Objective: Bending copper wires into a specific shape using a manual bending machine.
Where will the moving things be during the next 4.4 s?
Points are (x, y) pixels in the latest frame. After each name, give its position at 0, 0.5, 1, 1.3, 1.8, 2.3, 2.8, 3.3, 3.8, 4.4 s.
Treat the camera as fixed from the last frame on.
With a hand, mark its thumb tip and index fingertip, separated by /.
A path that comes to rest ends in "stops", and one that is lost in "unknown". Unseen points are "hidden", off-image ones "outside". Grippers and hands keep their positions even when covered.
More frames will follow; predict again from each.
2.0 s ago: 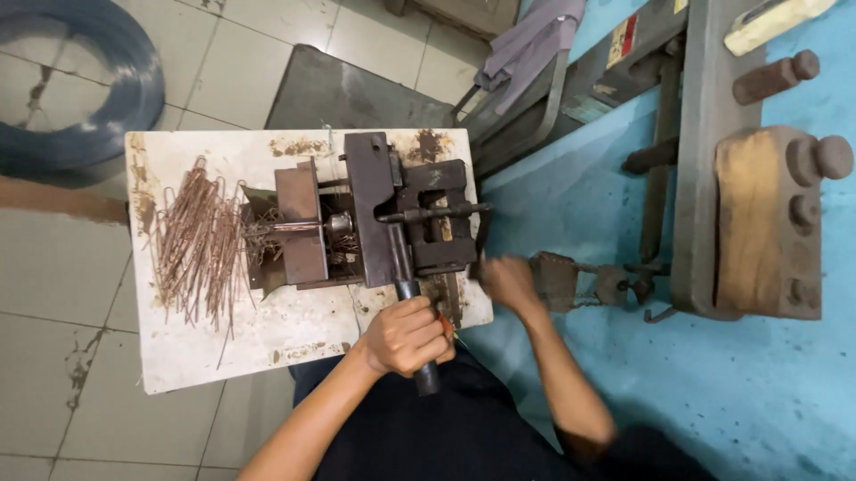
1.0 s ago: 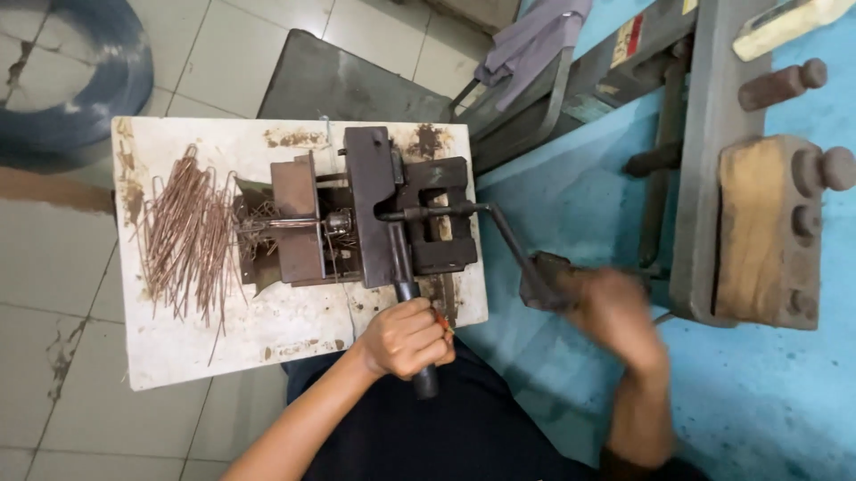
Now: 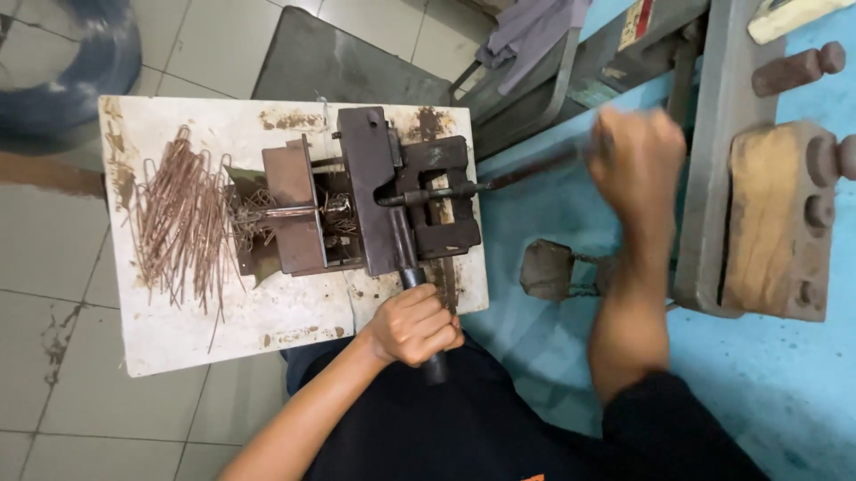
black metal crank handle: (498, 183) (496, 193) (497, 182) (495, 191) (502, 200) (495, 194) (483, 187) (470, 187) (474, 185) (514, 179)
hinged clamp lever with black grip: (401, 238) (404, 237) (403, 241) (406, 241) (407, 236) (402, 228) (398, 218) outside outside outside
left hand: (460, 318)/(440, 333) (459, 317)/(435, 334) (462, 316)/(438, 334) (460, 312)/(445, 331) (460, 313)/(443, 330) (466, 310)/(450, 328) (489, 281)/(460, 310) outside (484, 124)/(491, 53) (431, 286)/(442, 268)
right hand: (588, 140)/(597, 154) (485, 250)/(490, 255) (560, 68)/(557, 79) (470, 143)/(473, 144) (513, 295)/(517, 289) (529, 305)/(531, 285) (493, 225)/(479, 206) (483, 175)/(473, 184) (490, 172)/(479, 180) (518, 173)/(522, 158)

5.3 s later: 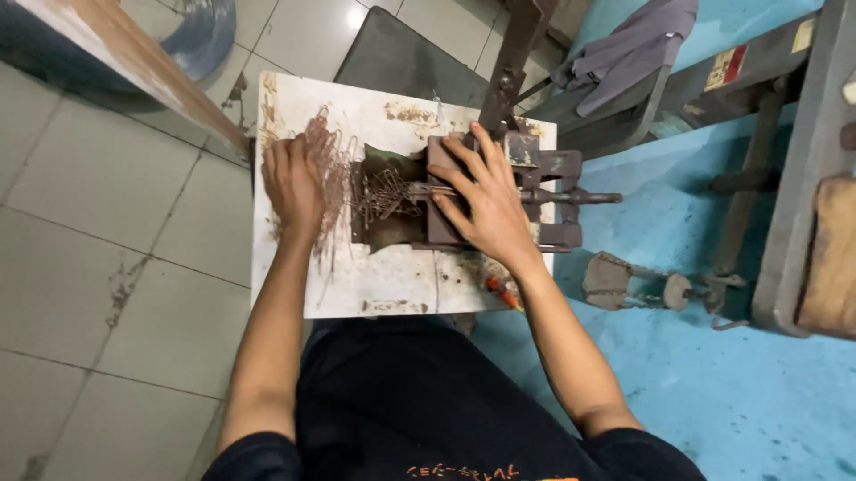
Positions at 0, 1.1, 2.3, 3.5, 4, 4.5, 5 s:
rusty sliding guide plate: (452, 187) (465, 201) (450, 192) (452, 180) (452, 177) (452, 164) (447, 167)
hooked copper wire: hidden (432, 127) (448, 194) (483, 197) (476, 195) (467, 193) hidden
left hand: (312, 157)/(309, 147) (420, 135)/(411, 127) (405, 212)/(409, 196) (449, 221)/(466, 189) (444, 219)/(467, 193) (483, 214)/(490, 180) (477, 221)/(486, 179)
right hand: (431, 196)/(427, 171) (436, 176)/(458, 124) (478, 195)/(485, 204) (501, 211)/(516, 191) (470, 258)/(486, 241) (468, 281)/(481, 250) (602, 204)/(608, 193)

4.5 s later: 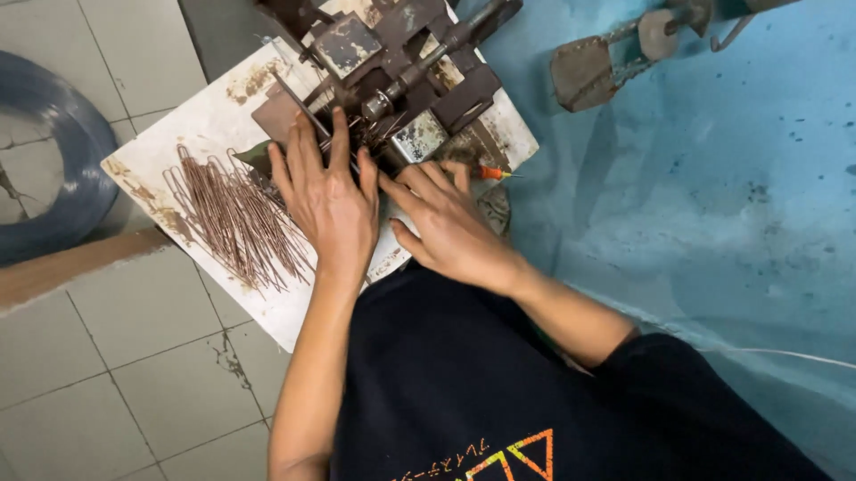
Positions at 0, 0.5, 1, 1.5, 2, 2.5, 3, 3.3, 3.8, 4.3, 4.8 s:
black metal crank handle: (498, 8) (495, 13) (492, 17) (491, 12) (485, 18) (495, 19) (492, 19) (504, 12) (496, 17) outside (461, 10)
hinged clamp lever with black grip: (272, 3) (272, 3) (272, 3) (272, 3) (272, 3) (272, 3) (272, 3) (272, 3) (272, 3) outside (422, 130)
rusty sliding guide plate: (294, 123) (294, 133) (295, 138) (292, 134) (291, 130) (300, 131) (297, 135) (309, 164) stops
hooked copper wire: (325, 144) hidden hidden hidden hidden hidden hidden (307, 171) stops
left hand: (361, 150)/(339, 109) (365, 158)/(334, 112) (364, 162)/(335, 116) (346, 159)/(337, 124) (349, 175)/(303, 104) (342, 174)/(308, 107) (358, 160)/(309, 100) (405, 74)/(342, 7) outside outside (547, 184)/(529, 202)
right hand: (395, 226)/(381, 190) (492, 16)/outside (490, 17)/(489, 0) (486, 16)/(483, 2) (499, 45)/(483, 30) (541, 62)/(540, 47) (587, 23)/outside (594, 6)/outside outside outside outside

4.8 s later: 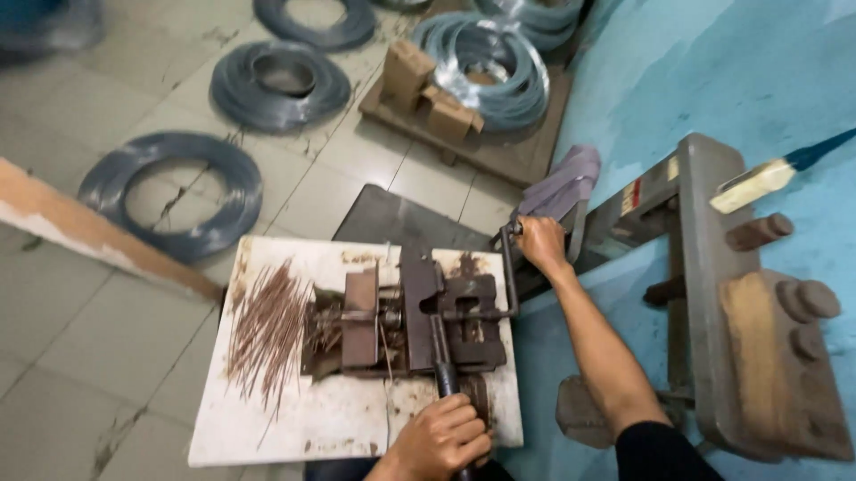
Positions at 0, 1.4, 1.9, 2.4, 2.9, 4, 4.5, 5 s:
black metal crank handle: (512, 301) (516, 312) (513, 301) (516, 315) (511, 300) (515, 304) (520, 323) (510, 302)
left hand: (496, 434)/(478, 443) (471, 429)/(464, 439) (479, 429)/(458, 448) (477, 431)/(455, 447) (479, 429)/(457, 448) (473, 438)/(463, 452) (474, 435)/(462, 448) (475, 427)/(456, 448)
right hand: (521, 235)/(523, 233) (510, 344)/(514, 349) (587, 266)/(596, 283) (516, 381)/(519, 379) (577, 249)/(580, 252) (554, 227)/(553, 220) (533, 419)/(538, 412) (575, 236)/(575, 231)

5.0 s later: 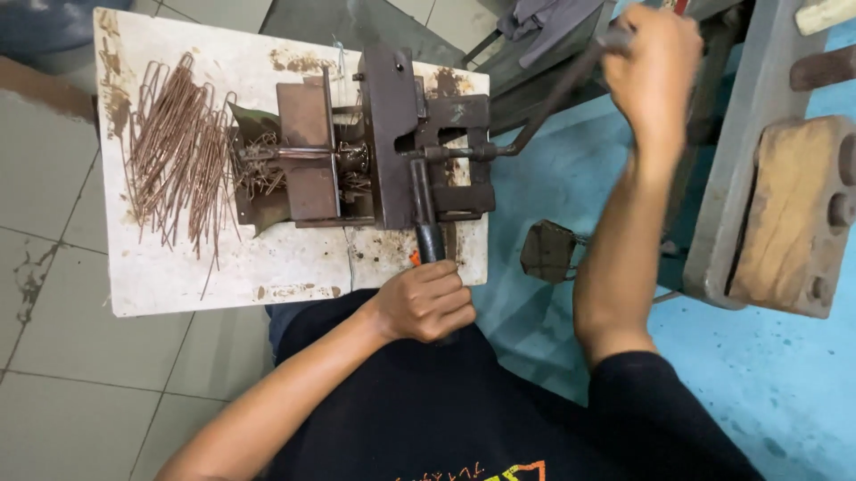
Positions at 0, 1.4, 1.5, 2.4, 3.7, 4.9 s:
black metal crank handle: (520, 143) (508, 161) (504, 161) (525, 155) (531, 151) (531, 151)
hinged clamp lever with black grip: (421, 192) (458, 158) (454, 97) (361, 5) stops
left hand: (479, 295)/(453, 312) (533, 252)/(480, 267) (535, 192)/(489, 203) (484, 206)/(482, 186) (318, 256)/(334, 248) (210, 166)/(204, 162)
right hand: (620, 54)/(624, 47) (520, 135)/(510, 131) (518, 134)/(501, 129) (534, 141)/(515, 141) (373, 152)/(359, 127) (329, 167)/(329, 144)

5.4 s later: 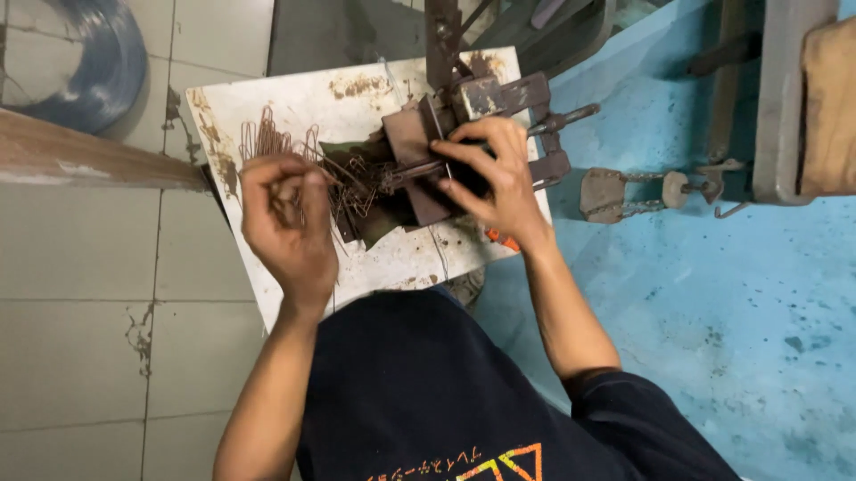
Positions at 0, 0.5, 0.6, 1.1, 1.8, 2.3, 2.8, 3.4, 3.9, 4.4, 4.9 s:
rusty sliding guide plate: (420, 164) (427, 163) (427, 163) (427, 163) (422, 156) (423, 148) (425, 151) (428, 139) (422, 145) stops
hooked copper wire: (334, 174) (427, 147) (428, 166) (430, 168) (438, 162) (451, 159) (451, 160) hidden hidden hidden hidden
left hand: (317, 171)/(309, 165) (400, 172)/(386, 145) (394, 177)/(391, 154) (395, 185)/(401, 169) (416, 203)/(424, 173) (425, 198)/(434, 151) (431, 214)/(439, 149) (464, 181)/(455, 136) (453, 191)/(454, 131) (455, 191)/(452, 134) (453, 191)/(450, 141)
right hand: (435, 183)/(432, 148) (476, 163)/(455, 149) (493, 163)/(471, 157) (487, 156)/(460, 159) (456, 159)/(457, 160) (470, 159)/(467, 139) (468, 219)/(482, 210) (485, 238)/(486, 217) (594, 109)/(571, 101) (585, 112)/(584, 108) (591, 111)/(562, 112)

